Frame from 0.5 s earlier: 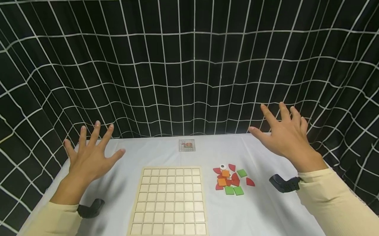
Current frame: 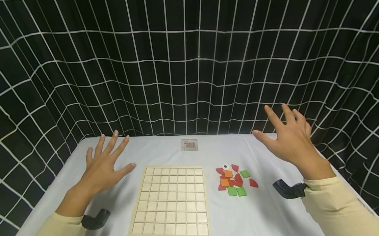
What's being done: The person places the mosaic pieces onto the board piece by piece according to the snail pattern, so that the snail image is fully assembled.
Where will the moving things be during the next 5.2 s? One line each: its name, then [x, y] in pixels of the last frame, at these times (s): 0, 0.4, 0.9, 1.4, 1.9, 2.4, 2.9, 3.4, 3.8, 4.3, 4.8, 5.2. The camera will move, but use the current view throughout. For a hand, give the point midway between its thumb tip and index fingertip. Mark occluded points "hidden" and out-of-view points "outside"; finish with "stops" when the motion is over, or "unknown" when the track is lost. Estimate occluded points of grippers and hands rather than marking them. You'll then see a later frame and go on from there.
left hand: [145, 146] [150, 157] [159, 174] [159, 187] [158, 193] stops
right hand: [262, 119] [263, 123] [263, 130] [261, 134] [260, 139] [259, 141] [256, 143] [254, 145] [251, 151] [247, 160] [252, 169] [252, 176]

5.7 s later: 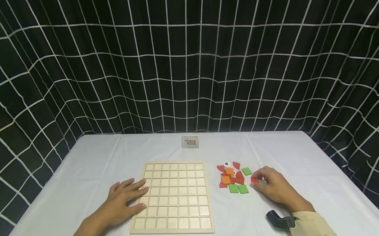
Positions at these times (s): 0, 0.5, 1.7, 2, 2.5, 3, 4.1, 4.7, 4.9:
red quarter-circle tile: [255, 180] [256, 176] [220, 161] [207, 161] [195, 170] [192, 179] [192, 182] stops
right hand: [254, 175] [254, 170] [222, 159] [211, 158] [199, 165] [197, 172] [198, 169] [216, 153] [224, 150]

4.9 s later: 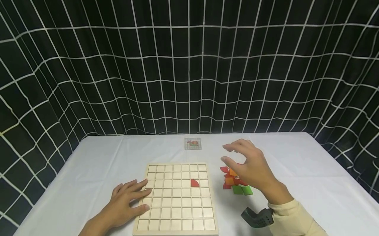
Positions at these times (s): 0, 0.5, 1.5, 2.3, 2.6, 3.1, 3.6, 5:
red quarter-circle tile: [243, 182] [243, 182] [243, 179] [247, 179] [249, 179] [251, 180] [253, 180] [238, 171]
right hand: [228, 151] [242, 156] [244, 172] [248, 172] [248, 174] [250, 174] [251, 173] [238, 165]

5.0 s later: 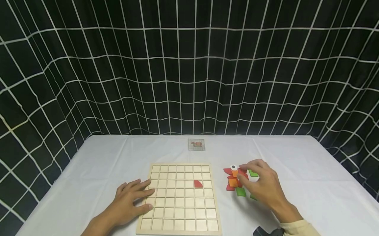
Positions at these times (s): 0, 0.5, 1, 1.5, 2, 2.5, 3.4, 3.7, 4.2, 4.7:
red quarter-circle tile: [242, 173] [222, 174] [204, 180] [200, 189] [199, 192] stops
right hand: [242, 167] [224, 169] [208, 176] [204, 184] [203, 187] [206, 187] [226, 165] [236, 164] [238, 170] [235, 177]

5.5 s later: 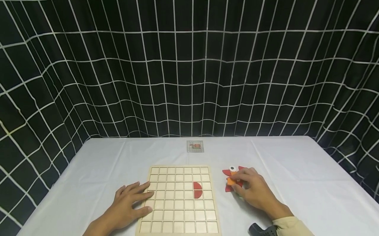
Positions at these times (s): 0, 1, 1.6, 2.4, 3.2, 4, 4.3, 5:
orange square tile: [232, 182] [226, 170] [206, 168] [191, 176] [188, 185] stops
right hand: [236, 176] [230, 168] [213, 164] [198, 171] [196, 178] [198, 173] [205, 166] [231, 156]

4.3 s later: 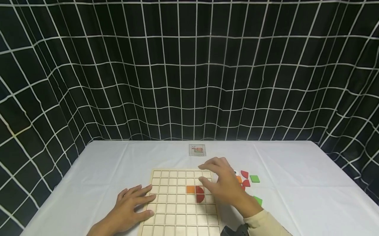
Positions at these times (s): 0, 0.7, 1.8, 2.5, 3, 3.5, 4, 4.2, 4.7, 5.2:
orange square tile: [238, 179] [238, 179] [238, 179] [237, 179] [236, 174] [228, 168] [212, 170] [201, 174] [192, 187] [191, 196]
right hand: [207, 169] [234, 160] [242, 168] [240, 174] [239, 171] [235, 167] [220, 168] [211, 171] [202, 183] [200, 191]

